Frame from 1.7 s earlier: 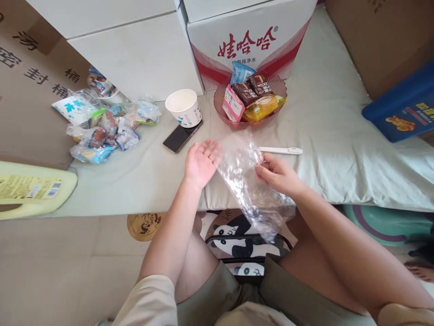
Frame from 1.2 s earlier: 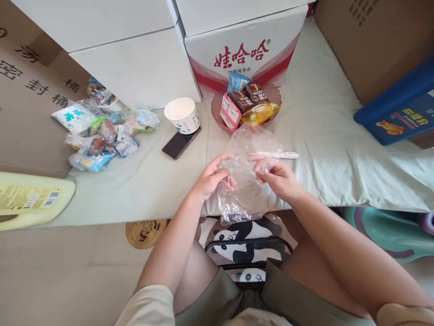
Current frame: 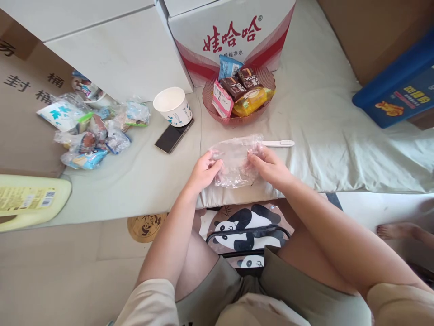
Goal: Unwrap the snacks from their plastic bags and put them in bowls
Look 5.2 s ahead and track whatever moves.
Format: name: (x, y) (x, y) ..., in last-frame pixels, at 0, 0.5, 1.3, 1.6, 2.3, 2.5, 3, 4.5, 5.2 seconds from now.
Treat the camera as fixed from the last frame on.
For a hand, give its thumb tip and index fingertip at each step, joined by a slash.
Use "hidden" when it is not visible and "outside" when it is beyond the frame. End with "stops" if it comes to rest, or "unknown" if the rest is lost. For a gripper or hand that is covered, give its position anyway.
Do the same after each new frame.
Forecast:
clear plastic bag: (235, 161) (228, 160) (169, 92) hidden hidden hidden hidden hidden hidden
white paper bowl with blue print: (172, 106) (172, 106) (172, 106) (185, 114) (187, 97) (187, 94) (189, 101) stops
clear plastic bag: (134, 112) (134, 112) hidden hidden hidden hidden (133, 116) (147, 135) (147, 135)
blue and green snack packet: (137, 112) (137, 112) hidden hidden hidden hidden (135, 115) (153, 134) (153, 134)
left hand: (225, 161)/(221, 154) (214, 160)/(207, 154) (167, 101)/(163, 92) (198, 104)/(190, 104) (193, 113)/(190, 104) (186, 98)/(180, 94) (141, 122)/(135, 119) (185, 181)/(186, 172) (186, 183)/(187, 173)
right hand: (243, 156)/(245, 156) (242, 156)/(247, 150) (245, 149)/(244, 154) (248, 148)/(245, 153) (242, 153)/(240, 158) (252, 158)/(249, 164) (263, 177)/(261, 182) outside (234, 297)/(233, 291)

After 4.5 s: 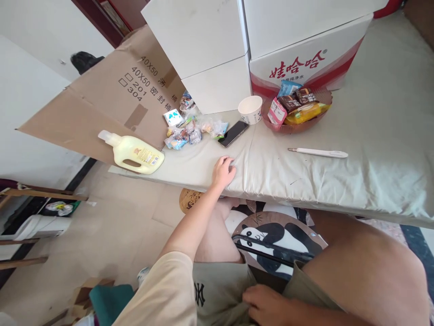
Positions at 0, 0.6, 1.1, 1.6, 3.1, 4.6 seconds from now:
clear plastic bag: (217, 129) (217, 129) (215, 127) hidden (265, 151) (297, 153)
blue and green snack packet: (220, 129) (220, 129) (217, 129) hidden (264, 153) (284, 155)
white utility knife: (319, 152) (319, 152) (319, 152) (319, 152) (314, 149) (302, 152)
left hand: (233, 167)/(235, 161) (233, 168)/(236, 161) (218, 134)/(214, 135) unknown
right hand: (250, 314)/(253, 316) (250, 281)/(250, 277) (206, 219)/(209, 220) (228, 188)/(225, 191) (312, 154)/(313, 144) (334, 149)/(322, 147)

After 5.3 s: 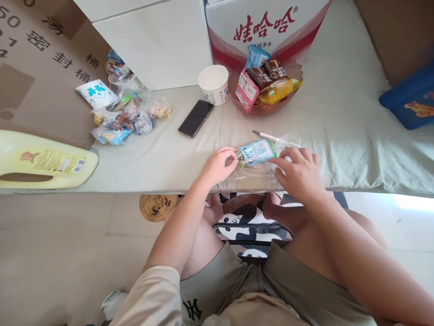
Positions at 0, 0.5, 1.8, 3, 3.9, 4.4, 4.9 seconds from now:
clear plastic bag: (263, 163) (240, 163) (246, 153) (235, 143) (233, 153) (231, 160) (233, 180)
blue and green snack packet: (258, 152) (262, 162) (235, 88) stops
left hand: (237, 161)/(236, 165) (221, 143)/(221, 148) (220, 130)/(221, 140) (199, 134)/(201, 137) (198, 137)/(198, 144) (211, 144)/(211, 142) (224, 144)/(216, 143)
right hand: (276, 167)/(267, 162) (256, 167)/(252, 151) (246, 75)/(242, 76) (269, 145)/(274, 133) (272, 167)/(264, 144) (249, 162)/(241, 147) (245, 171)/(245, 145)

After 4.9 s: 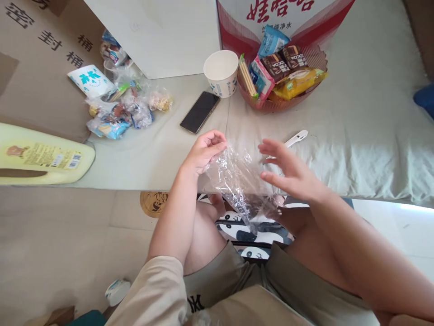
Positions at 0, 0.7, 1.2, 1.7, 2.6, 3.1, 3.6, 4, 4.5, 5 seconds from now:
clear plastic bag: (241, 186) (254, 147) (252, 165) (257, 148) (266, 149) (204, 61) hidden hidden hidden hidden
clear plastic bag: (160, 101) (160, 101) (160, 101) (160, 101) (160, 101) (160, 101) (160, 101) (161, 107) (248, 132) (249, 150)
yellow snack packet: (161, 102) (161, 102) (161, 102) (161, 102) (161, 102) (161, 102) (161, 102) (162, 108) (249, 125) (247, 140)
left hand: (232, 145)/(223, 143) (246, 151)/(247, 146) (244, 148)/(235, 148) (246, 146)/(245, 140) (260, 162)/(259, 156) (213, 129)/(216, 134) (202, 131)/(206, 134) (211, 135)/(213, 139) (204, 124)/(206, 129) (251, 132)/(247, 132)
right hand: (255, 177)/(255, 147) (256, 154)/(251, 144) (264, 152)/(265, 154) (267, 147)/(265, 145) (265, 151)/(274, 141) (222, 73)/(217, 69) unknown

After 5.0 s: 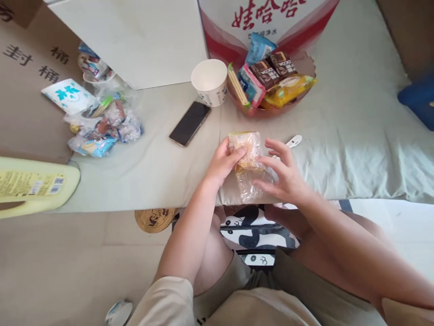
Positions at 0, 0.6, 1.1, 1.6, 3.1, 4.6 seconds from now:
clear plastic bag: (247, 161) (262, 146) (219, 139) (223, 139) (235, 151) hidden
yellow snack packet: (244, 150) (260, 142) (217, 139) (220, 141) (244, 161) (249, 152)
white utility knife: (289, 145) (289, 145) (278, 140) (272, 146) (298, 146) (298, 146)
left hand: (248, 144)/(243, 142) (270, 161)/(255, 140) (229, 142)/(207, 132) (227, 141)/(211, 128) (235, 148)/(227, 132) unknown
right hand: (257, 176)/(255, 163) (274, 155)/(277, 148) (280, 152)/(278, 145) (281, 154)/(277, 142) (261, 164)/(261, 161) (253, 165)/(250, 147)

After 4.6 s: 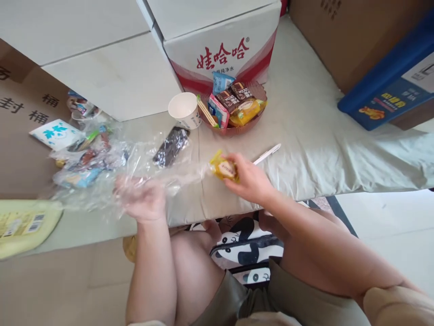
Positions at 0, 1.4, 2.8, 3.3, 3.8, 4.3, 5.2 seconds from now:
clear plastic bag: hidden (203, 178) (206, 189) (207, 204) (212, 186) (219, 203) (215, 184)
yellow snack packet: (224, 167) (229, 93) stops
right hand: (227, 178)/(223, 163) (226, 196)/(236, 203) (240, 182)/(233, 159) (223, 208)/(218, 201) (213, 190)/(219, 188) (224, 191)/(225, 192) (225, 175)/(230, 173)

